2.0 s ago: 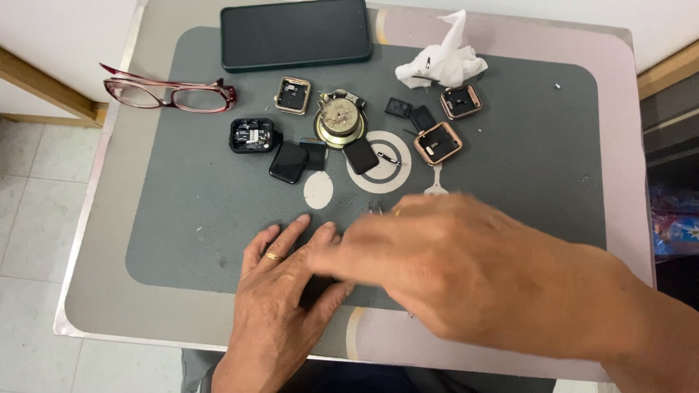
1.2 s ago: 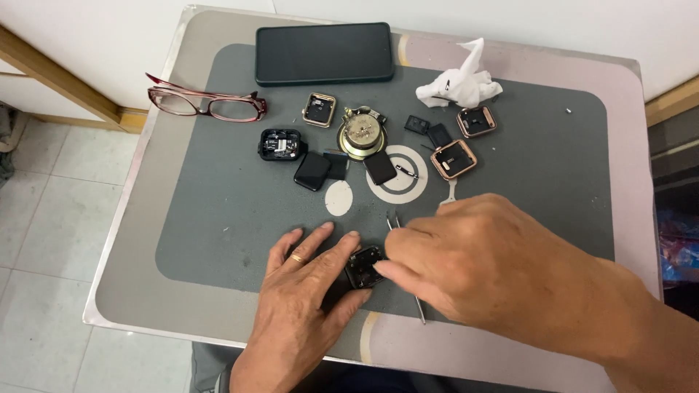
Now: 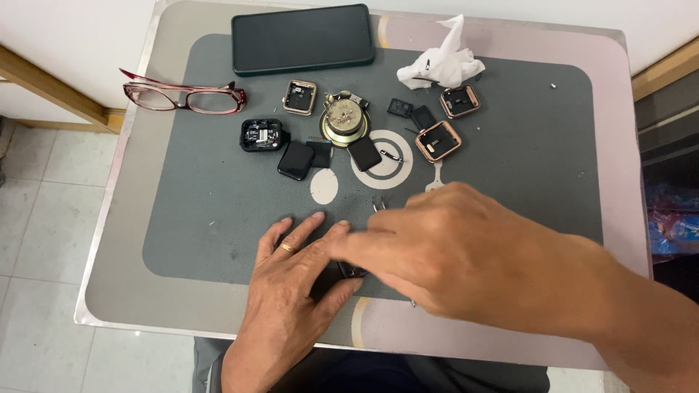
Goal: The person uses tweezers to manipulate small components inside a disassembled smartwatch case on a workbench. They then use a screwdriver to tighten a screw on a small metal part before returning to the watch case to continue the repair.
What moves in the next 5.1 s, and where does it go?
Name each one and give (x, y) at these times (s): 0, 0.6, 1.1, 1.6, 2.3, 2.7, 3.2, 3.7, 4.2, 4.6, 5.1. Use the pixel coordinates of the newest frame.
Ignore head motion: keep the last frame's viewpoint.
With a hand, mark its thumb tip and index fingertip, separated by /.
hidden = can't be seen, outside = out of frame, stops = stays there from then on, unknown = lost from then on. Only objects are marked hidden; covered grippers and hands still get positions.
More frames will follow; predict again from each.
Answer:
right hand: (372, 245)/(350, 254) (386, 255)/(357, 279) (359, 241)/(331, 249) (380, 242)/(345, 239) (358, 248)/(344, 238) (354, 242)/(417, 256) (388, 250)/(318, 253) (355, 240)/(345, 234) (389, 246)/(313, 250) (355, 249)/(409, 268) (378, 249)/(299, 256)

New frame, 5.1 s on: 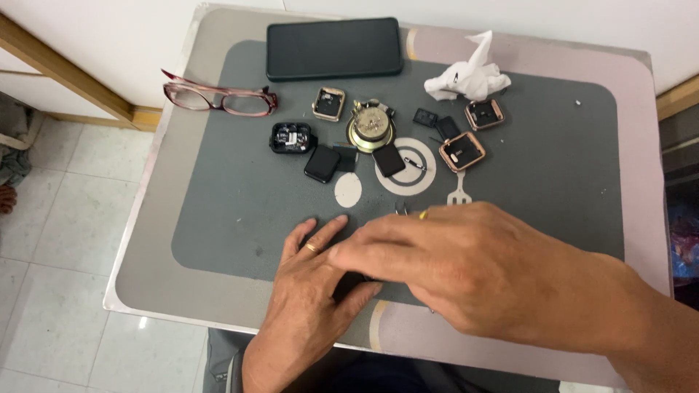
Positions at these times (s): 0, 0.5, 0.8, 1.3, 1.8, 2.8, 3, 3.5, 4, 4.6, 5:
left hand: (378, 281)/(369, 248) (377, 282)/(367, 238) (378, 282)/(367, 237) (376, 283)/(370, 237) (378, 282)/(369, 236) (377, 284)/(370, 233) (380, 284)/(370, 233) (378, 285)/(374, 235) (379, 286)/(371, 236) (380, 286)/(373, 241) (380, 284)/(373, 243)
right hand: (407, 253)/(332, 256) (376, 237)/(367, 240) (379, 242)/(364, 243) (408, 249)/(345, 242) (383, 235)/(366, 242) (389, 251)/(358, 241) (396, 264)/(359, 252) (394, 255)/(355, 247) (392, 261)/(369, 262) (385, 266)/(353, 261) (376, 273)/(349, 256)

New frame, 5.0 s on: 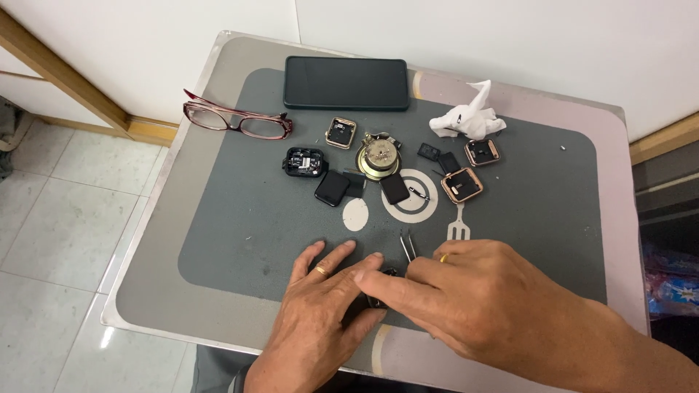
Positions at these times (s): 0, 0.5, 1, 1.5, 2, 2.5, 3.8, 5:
black precision screwdriver: hidden (528, 202) (516, 173) (509, 180) (502, 183) (502, 184) (507, 166) (443, 256)
left hand: (383, 306)/(380, 265) (378, 322)/(375, 262) (365, 160)/(371, 154) (389, 159)/(384, 163) (389, 151)/(383, 156) (393, 159)/(389, 164) (385, 130)/(364, 160) (343, 212)/(351, 235)
right hand: (389, 294)/(365, 276) (513, 185)/(513, 145) (522, 149)/(509, 127) (512, 157)/(498, 134) (506, 160)/(490, 138) (504, 161)/(490, 140) (513, 156)/(503, 127) (434, 256)/(479, 219)

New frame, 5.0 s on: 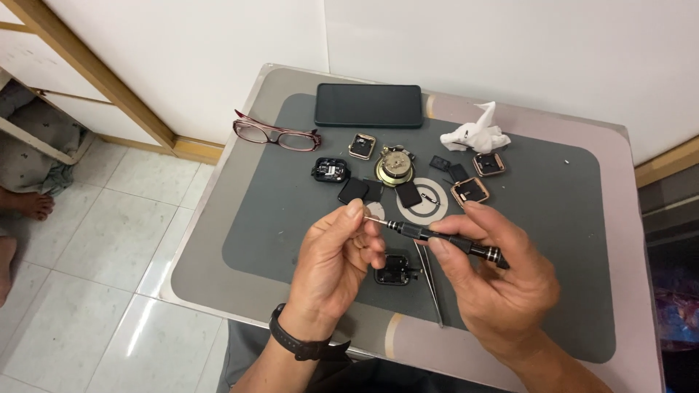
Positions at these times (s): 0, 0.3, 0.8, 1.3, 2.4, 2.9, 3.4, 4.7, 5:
black precision screwdriver: (442, 240) (429, 242) (437, 234) (437, 235) (428, 231) (428, 233) (430, 232) (423, 250) (413, 261)
left hand: (359, 205)/(365, 224) (355, 205)/(364, 228) (331, 198)/(360, 207) (364, 279)/(362, 247) (353, 250)/(365, 260) (365, 259)/(351, 243) (353, 249)/(360, 254) (342, 235)/(353, 266) (340, 231)/(352, 255)
right hand: (435, 241)/(472, 206) (424, 244)/(458, 215) (438, 232)/(462, 198) (434, 224)/(445, 174) (429, 216)/(437, 177) (430, 221)/(444, 181) (432, 219)/(443, 181) (429, 245)/(453, 207) (410, 260)/(440, 232)

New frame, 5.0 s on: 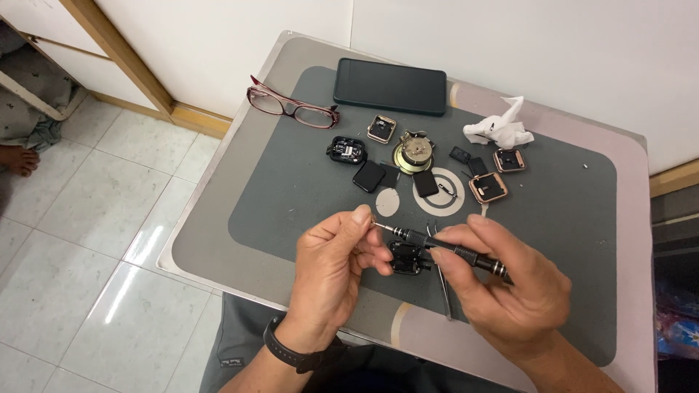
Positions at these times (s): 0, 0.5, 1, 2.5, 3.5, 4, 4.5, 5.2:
left hand: (366, 211)/(375, 236) (354, 204)/(379, 216) (389, 283)/(395, 226) (389, 277)/(398, 212) (389, 273)/(390, 240) (390, 272)/(394, 226) (394, 274)/(396, 217) (395, 273)/(399, 225)
right hand: (438, 247)/(478, 220) (451, 241)/(487, 208) (441, 246)/(428, 209) (422, 241)/(404, 219) (406, 239)/(352, 218) (383, 236)/(363, 213) (402, 241)/(369, 225) (393, 229)/(377, 216)

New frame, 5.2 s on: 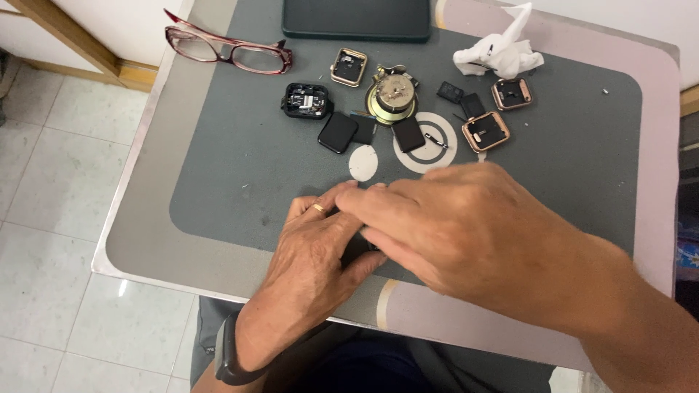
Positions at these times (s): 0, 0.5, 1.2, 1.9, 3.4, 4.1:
left hand: (381, 251)/(381, 196) (385, 254)/(374, 191) (380, 252)/(374, 188) (380, 248)/(366, 221) (379, 249)/(375, 206) (380, 245)/(373, 201)
right hand: (367, 214)/(343, 200) (394, 224)/(327, 213) (387, 213)/(333, 205) (404, 213)/(338, 223) (381, 195)/(411, 232) (400, 218)/(338, 230)

